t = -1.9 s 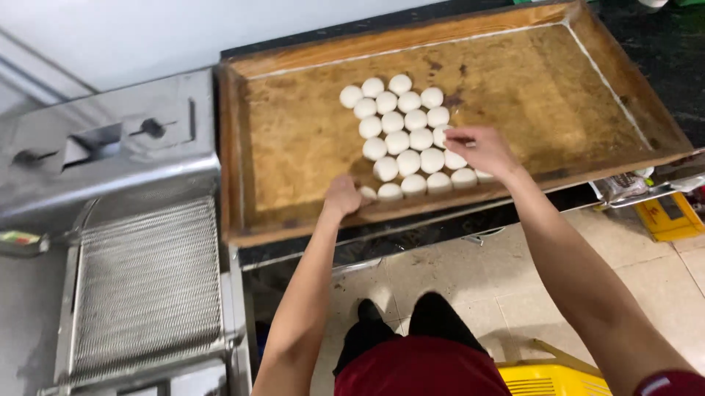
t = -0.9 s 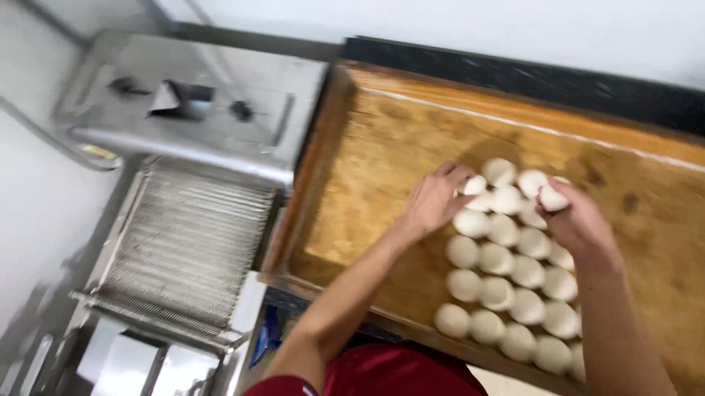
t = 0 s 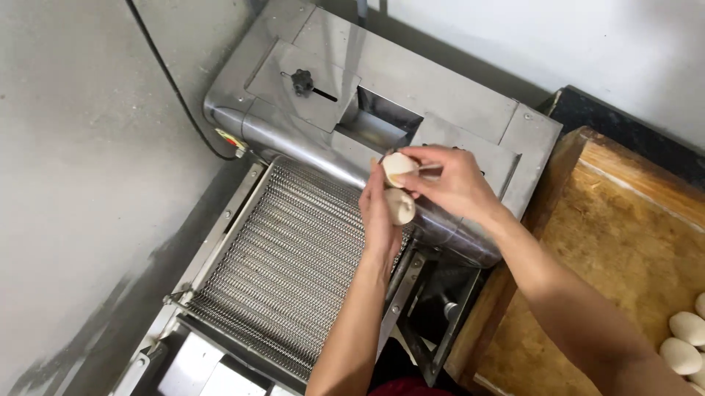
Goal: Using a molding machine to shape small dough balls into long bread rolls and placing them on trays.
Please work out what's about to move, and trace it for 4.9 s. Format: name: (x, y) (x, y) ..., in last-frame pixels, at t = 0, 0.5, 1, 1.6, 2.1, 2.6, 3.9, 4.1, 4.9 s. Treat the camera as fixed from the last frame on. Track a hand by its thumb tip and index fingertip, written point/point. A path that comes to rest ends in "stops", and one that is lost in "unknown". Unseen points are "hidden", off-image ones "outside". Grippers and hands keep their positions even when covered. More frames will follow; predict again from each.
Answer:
dough ball: (399, 206) (404, 179) hidden hidden hidden hidden hidden hidden hidden
dough ball: (646, 254) (646, 254) (646, 254) (646, 254) (661, 245) (529, 174) hidden hidden hidden
dough ball: hidden hidden hidden (631, 238) (585, 261) (500, 303) (396, 185) (365, 143) hidden
dough ball: (566, 261) (566, 261) (566, 261) (566, 261) (550, 240) (486, 244) hidden hidden hidden
left hand: (373, 165)/(396, 158) (354, 172)/(392, 151) (434, 222)/(458, 205) (632, 249)/(623, 222) (588, 245)/(575, 228) (519, 278)/(495, 235) (329, 198)/(356, 164) (319, 228)/(343, 189) outside
right hand: (403, 171)/(400, 150) (413, 175)/(412, 149) (481, 131)/(476, 115) (690, 264)/(701, 249) (672, 255)/(688, 235) (536, 196)/(542, 170) (396, 197)/(399, 166) (364, 155)/(372, 132) (375, 299)/(364, 278)

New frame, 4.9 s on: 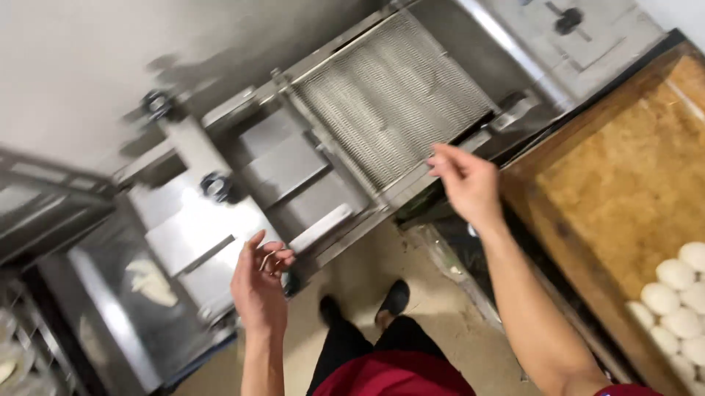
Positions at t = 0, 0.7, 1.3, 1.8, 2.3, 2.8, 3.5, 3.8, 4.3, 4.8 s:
long dough roll: hidden (165, 221) (48, 382) outside stops
long dough roll: hidden hidden (51, 333) (160, 247) (106, 271) outside outside stops
long dough roll: hidden hidden hidden hidden hidden hidden (139, 236) (82, 261) outside outside
left hand: (245, 254)/(265, 238) outside (42, 382)/(69, 363) outside (50, 337)/(71, 319) outside outside (18, 324)/(50, 307) outside outside
right hand: (439, 159)/(436, 146) (174, 221)/(185, 211) (42, 385)/(38, 370) (159, 262)/(162, 258) (108, 276)/(112, 264) outside (155, 244)/(162, 230) (95, 262)/(97, 248) outside (44, 300)/(51, 291)

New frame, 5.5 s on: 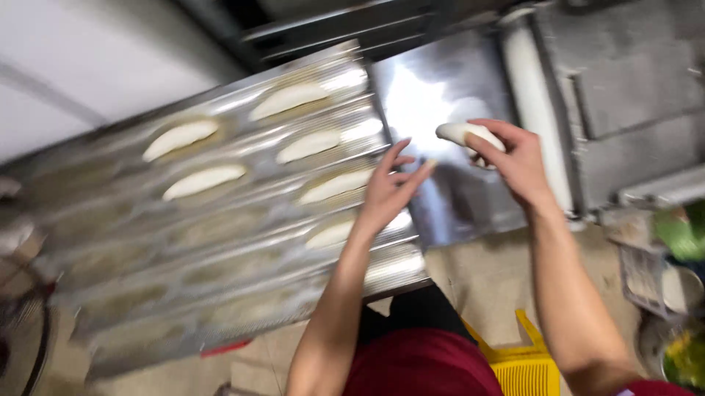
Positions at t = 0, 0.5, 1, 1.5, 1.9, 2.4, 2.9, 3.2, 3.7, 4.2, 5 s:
long dough roll: (468, 135) (248, 194) (232, 202) (232, 202) (232, 202) (232, 202) (232, 202) (232, 202) (232, 202) hidden hidden
long dough roll: (459, 145) (459, 145) (491, 139) (443, 188) (243, 261) (248, 244) (239, 239) (239, 239) (239, 239) hidden hidden
long dough roll: (509, 128) (509, 128) (509, 128) (509, 128) (509, 128) (509, 128) (510, 118) (458, 199) (349, 261) (349, 316) hidden
left hand: (421, 170)/(406, 143) (234, 192)/(240, 188) (230, 206)/(222, 202) (414, 201)/(397, 167) (238, 250)/(244, 243) (223, 245)/(213, 241) (368, 200)/(366, 192) (430, 210)/(422, 187) (343, 238)/(337, 233) (463, 281)/(455, 274) outside
right hand: (471, 142)/(468, 126) (271, 201)/(269, 182) (487, 145)/(497, 134) (466, 188)/(445, 187) (270, 257)/(271, 239) (348, 203)/(347, 193) (517, 130)/(525, 120) (471, 210)/(463, 186) (388, 244)/(377, 228) (628, 307)/(629, 289) outside

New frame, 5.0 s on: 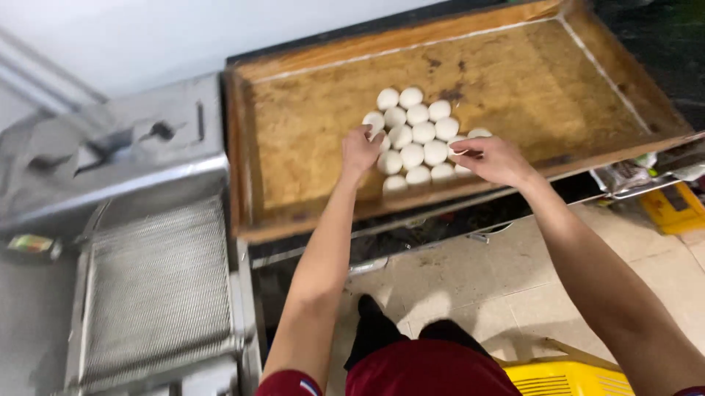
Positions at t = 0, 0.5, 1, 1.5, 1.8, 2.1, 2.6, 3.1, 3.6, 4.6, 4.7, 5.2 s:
dough ball: (439, 110) (442, 162) (412, 129) (198, 174) (152, 197) hidden hidden hidden hidden hidden hidden hidden
dough ball: (372, 122) (360, 171) (301, 201) (223, 241) (183, 263) (181, 237) (159, 219) hidden hidden hidden hidden hidden
dough ball: (388, 99) (388, 99) (318, 154) (72, 176) (10, 228) outside hidden hidden hidden hidden hidden hidden
dough ball: (411, 98) (411, 98) (411, 98) (411, 98) (411, 98) (411, 98) (411, 98) (411, 98) (411, 98) (175, 166) (104, 181) hidden
dough ball: (394, 118) (394, 118) (394, 118) hidden hidden hidden hidden hidden (392, 181) (238, 255) (197, 257) (159, 235)
dough ball: (418, 114) (418, 114) (418, 114) (418, 114) (418, 114) (418, 114) (418, 114) (418, 114) (418, 114) (145, 206) (87, 210) (23, 209)
left hand: (383, 134)/(373, 133) (367, 177)/(360, 159) (353, 190)/(339, 177) (214, 219)/(212, 209) (148, 248)/(176, 233) (145, 228)/(165, 211) (129, 242)/(163, 209) (223, 217)/(248, 200) (404, 187)/(398, 182) (272, 240)/(259, 227) (229, 242)/(216, 228) (159, 226)/(180, 210)
right hand: (455, 160)/(452, 148) (432, 168)/(431, 149) (419, 131)/(407, 128) (205, 184)/(193, 164) (157, 188)/(153, 177) (155, 215)/(156, 203) (164, 221)/(157, 206) (234, 139)/(228, 135) (413, 160)/(419, 146) (248, 176)/(241, 166) (195, 195)/(186, 177) (169, 211)/(172, 201)

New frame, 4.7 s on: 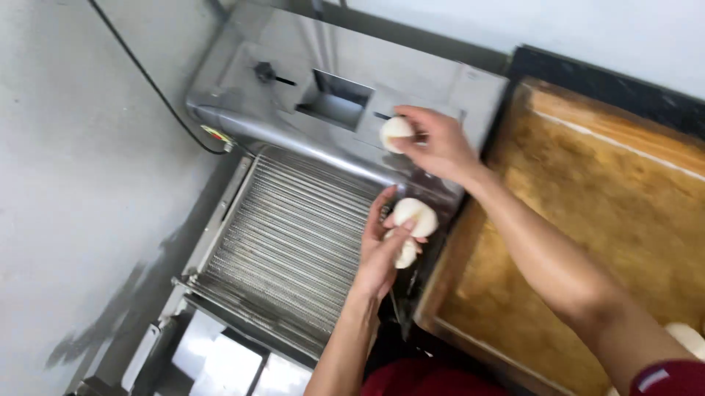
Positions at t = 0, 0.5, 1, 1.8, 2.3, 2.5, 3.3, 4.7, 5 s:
dough ball: (401, 249) (374, 189) (365, 179) hidden hidden hidden hidden hidden hidden
dough ball: (414, 217) (354, 149) hidden hidden hidden hidden hidden hidden hidden
left hand: (419, 230)/(406, 198) (346, 154)/(372, 147) (316, 177)/(344, 155) (265, 239)/(300, 207) outside outside outside outside outside
right hand: (399, 141)/(400, 111) (369, 148)/(371, 132) (375, 143)/(381, 149) (529, 117)/(520, 107) outside/(210, 386) outside outside outside outside/(152, 380)

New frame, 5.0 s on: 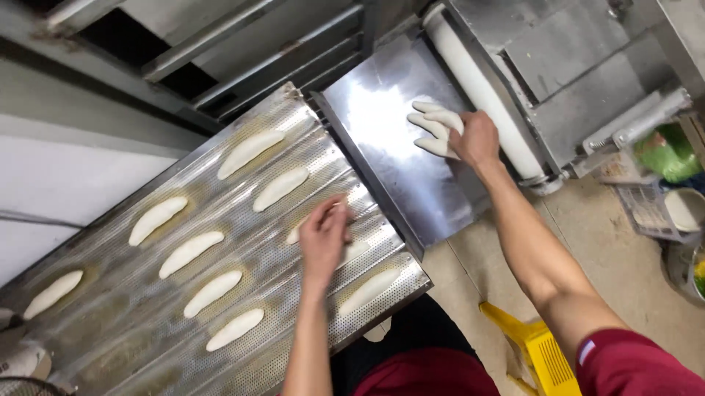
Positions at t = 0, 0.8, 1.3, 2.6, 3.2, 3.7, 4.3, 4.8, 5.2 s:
long dough roll: (446, 119) (126, 288) (110, 295) stops
long dough roll: hidden hidden hidden (191, 314) (137, 333) stops
long dough roll: hidden hidden hidden hidden (415, 149) (473, 92) (344, 235) (169, 349) (183, 348)
left hand: (343, 209)/(344, 197) (141, 268)/(150, 263) (133, 286)/(122, 277) (201, 293)/(214, 281) (140, 328)/(132, 331) (166, 303)/(160, 301) (325, 226)/(335, 212) (155, 352)/(157, 346) (152, 361)/(143, 362)
right hand: (453, 130)/(460, 117) (156, 265)/(156, 257) (305, 175)/(300, 163) (230, 302)/(215, 279) (251, 252)/(243, 239) (474, 105)/(490, 102) (360, 239)/(345, 216) (190, 353)/(174, 342) (347, 199)/(346, 185)

